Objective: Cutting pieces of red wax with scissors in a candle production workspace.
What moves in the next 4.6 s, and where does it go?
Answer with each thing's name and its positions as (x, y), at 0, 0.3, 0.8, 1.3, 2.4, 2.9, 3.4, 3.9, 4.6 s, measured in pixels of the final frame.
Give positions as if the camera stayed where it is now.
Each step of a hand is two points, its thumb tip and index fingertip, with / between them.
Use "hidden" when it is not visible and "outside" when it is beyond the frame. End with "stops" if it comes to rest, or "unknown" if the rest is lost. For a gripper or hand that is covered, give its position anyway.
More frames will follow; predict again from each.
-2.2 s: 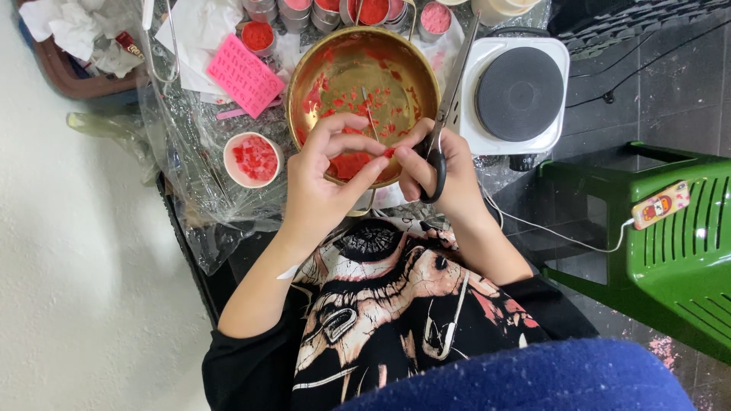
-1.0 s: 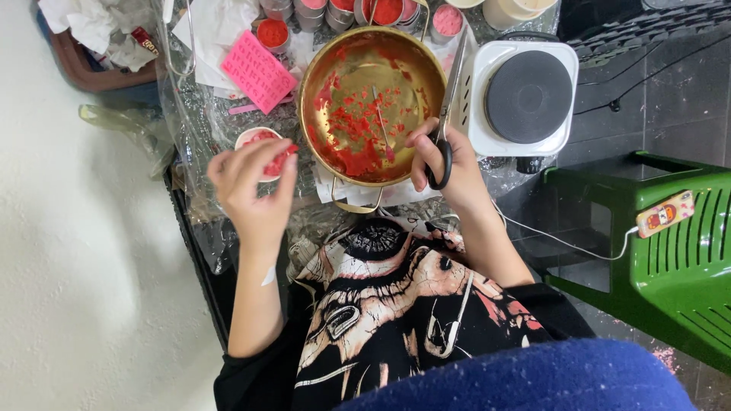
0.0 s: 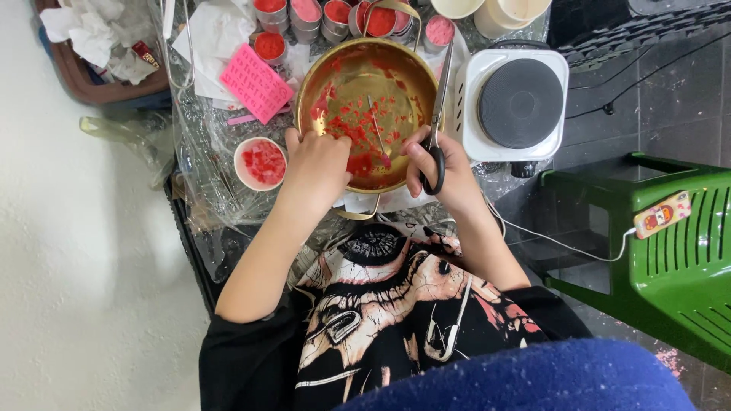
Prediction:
black-handled scissors: (436, 123) (440, 120) (438, 107) (439, 108) (386, 192) (385, 182) (399, 188) (404, 190) (420, 198)
red wax sheet: (358, 163) (371, 136) (371, 136) (359, 138) (348, 152) (355, 157) (352, 156) (354, 155) (348, 161)
left hand: (344, 178)/(339, 161) (364, 155)/(368, 143) (376, 155)/(360, 144) (359, 146)/(352, 124) (340, 142)/(338, 127) (354, 145)/(352, 137) (353, 146)/(358, 129) (356, 140)/(367, 132) (366, 145)/(368, 143)
right hand: (411, 144)/(406, 154) (401, 143)/(406, 124) (382, 144)/(398, 121) (387, 140)/(402, 114) (386, 233)/(377, 209) (375, 217)/(386, 209) (405, 231)/(408, 222) (415, 234)/(420, 226) (436, 238)/(440, 231)

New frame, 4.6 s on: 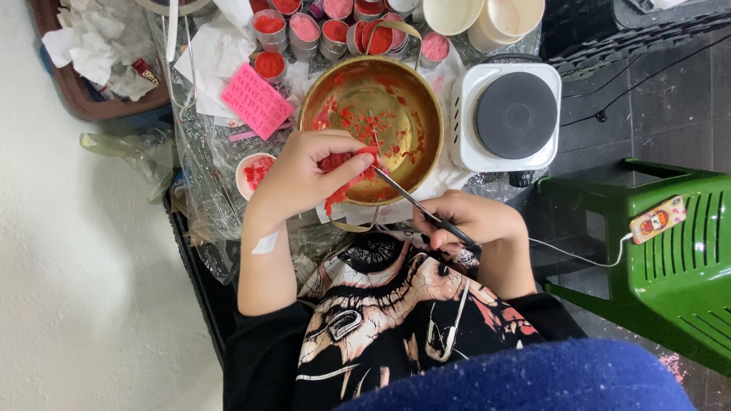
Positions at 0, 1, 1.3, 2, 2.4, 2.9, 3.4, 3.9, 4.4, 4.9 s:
red wax sheet: (347, 171) (346, 175) (348, 176) (349, 174) (350, 173) (355, 170) (363, 150) (362, 155) (363, 153) (373, 156)
left hand: (365, 156)/(367, 154) (372, 183)/(376, 177) (373, 189)/(374, 184) (371, 183)/(389, 175) (377, 179)/(396, 158) (385, 176)/(400, 157) (333, 176)/(342, 181) (348, 170)/(338, 154) (352, 170)/(351, 155) (358, 167)/(359, 154)
right hand: (435, 245)/(439, 238) (443, 252)/(456, 240) (444, 252)/(459, 239) (450, 251)/(444, 239) (453, 248)/(449, 244) (450, 246)/(454, 239) (433, 238)/(438, 231) (414, 243)/(425, 230) (425, 243)/(436, 232) (437, 249)/(439, 233)

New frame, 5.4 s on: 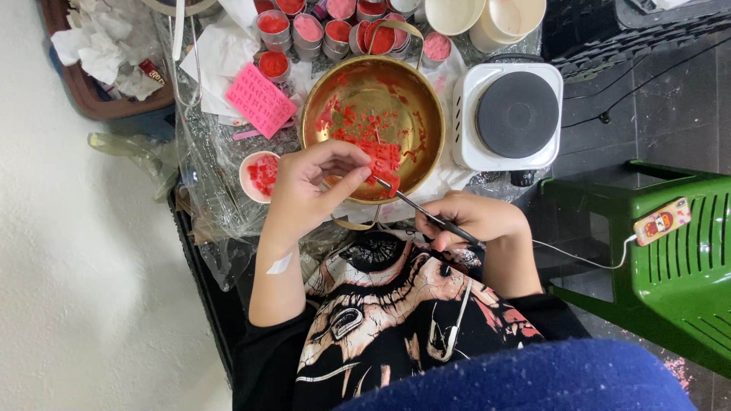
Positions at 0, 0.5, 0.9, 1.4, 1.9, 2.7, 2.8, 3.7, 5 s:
black-handled scissors: (424, 211) (424, 210) (426, 214) (435, 213) (431, 209) (429, 209) (429, 209) (420, 192) (418, 139)
red wax sheet: (378, 161) (380, 159) (377, 155) (369, 166) (372, 157) (376, 160) (375, 161) (355, 158) (380, 170)
left hand: (365, 171)/(364, 159) (370, 177)/(373, 160) (368, 179)/(366, 151) (360, 178)/(350, 146) (361, 178)/(357, 150) (360, 179)/(365, 163) (361, 179)/(368, 163) (342, 158)/(346, 145) (297, 172)/(293, 159)
right hand: (439, 248)/(441, 238) (436, 246)/(441, 236) (433, 249)/(439, 236) (448, 254)/(446, 236) (447, 249)/(443, 237) (449, 244)/(446, 237) (448, 243)/(445, 238) (425, 225)/(433, 220) (399, 172)/(398, 168)

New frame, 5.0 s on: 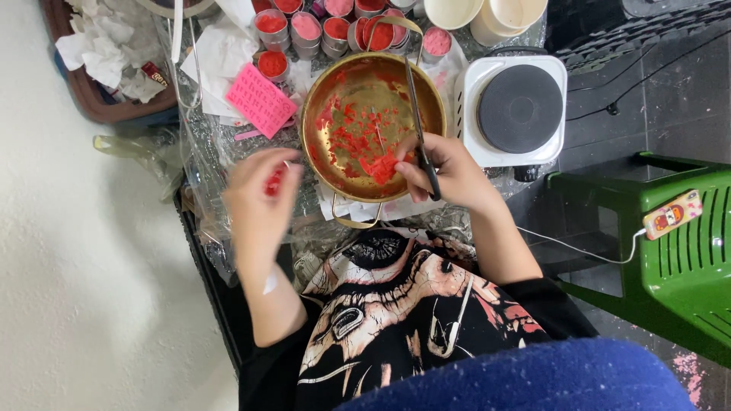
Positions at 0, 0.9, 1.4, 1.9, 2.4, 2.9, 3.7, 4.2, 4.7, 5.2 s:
black-handled scissors: (419, 135) (424, 131) (435, 127) (436, 131) (439, 132) (441, 134) (411, 183) (398, 185) (395, 186) (399, 194)
red wax sheet: (382, 167) (381, 174) (379, 157) (380, 159) (379, 163) (380, 167) (358, 138) (358, 132) (358, 133) (359, 140)
left hand: (298, 169)/(293, 156) (371, 167)/(371, 147) (377, 175)/(377, 157) (376, 172)/(379, 159) (383, 174)/(383, 159) (384, 172)/(381, 164) (354, 160)/(359, 152) (354, 151)/(353, 137) (353, 153)/(353, 140) (352, 154)/(350, 145)
right hand: (401, 168)/(400, 164) (400, 170)/(396, 168) (400, 163)/(403, 159) (399, 170)/(405, 166) (402, 169)/(406, 164) (400, 171)/(403, 167) (410, 224)/(399, 215) (401, 236)/(403, 225) (396, 232)/(401, 224) (402, 238)/(409, 227)

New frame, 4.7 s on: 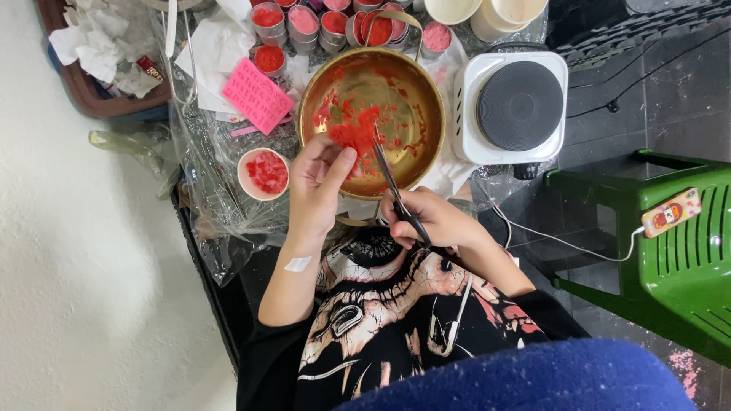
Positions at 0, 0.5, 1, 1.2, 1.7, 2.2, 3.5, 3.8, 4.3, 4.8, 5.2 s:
black-handled scissors: (393, 186) (397, 195) (406, 204) (408, 208) (410, 207) (411, 209) (422, 202) (424, 202) (430, 206) (431, 211) (419, 190)
red wax sheet: (355, 134) (356, 140) (352, 154) (356, 157) (366, 156) (370, 167) (382, 149) (386, 145) (392, 158) (393, 180) (365, 147)
left hand: (350, 154)/(350, 140) (349, 154)/(347, 145) (348, 155)/(336, 160) (352, 160)/(341, 158) (362, 158)/(349, 153) (369, 161)/(366, 157) (364, 157)/(359, 147) (370, 155)/(366, 143) (381, 161)/(381, 153) (383, 180)/(384, 174) (352, 120)/(361, 96)
right hand: (394, 233)/(399, 224) (399, 239)/(407, 227) (409, 246)/(422, 228) (419, 250)/(426, 232) (421, 247)/(424, 229) (425, 249)/(431, 232) (431, 243)/(438, 228) (433, 240)/(439, 228) (440, 241)/(446, 230) (440, 249)/(445, 230) (430, 226)/(436, 218)

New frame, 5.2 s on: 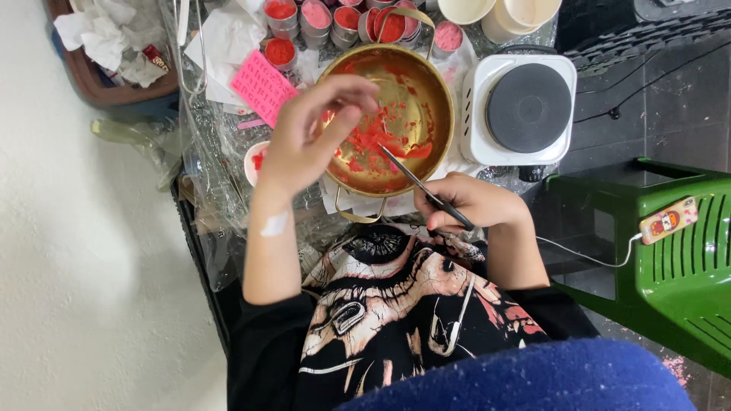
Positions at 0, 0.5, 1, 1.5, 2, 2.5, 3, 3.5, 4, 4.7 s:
black-handled scissors: (423, 188) (409, 186) (406, 188) (404, 189) (399, 190) (382, 195) (415, 126) (422, 134) (434, 133) (412, 183)
red wax sheet: (375, 142) (369, 136) (364, 130) (361, 135) (345, 141) (312, 162) (373, 157) (388, 158) (389, 163) (362, 145)
left hand: (364, 113)/(374, 90) (355, 155)/(357, 138) (350, 150)/(351, 137) (355, 149)/(354, 139) (347, 155)/(347, 146) (303, 166)/(305, 158) (327, 152)/(327, 143) (304, 156)/(290, 147) (373, 166)/(372, 155) (361, 151)/(354, 135)
right hand: (433, 224)/(438, 217) (419, 228)/(419, 216) (408, 227)/(415, 212) (400, 227)/(408, 209) (400, 227)/(410, 210) (387, 236)/(388, 213) (386, 168)/(394, 159) (396, 173)/(398, 159) (404, 171)/(405, 165) (417, 229)/(408, 216)

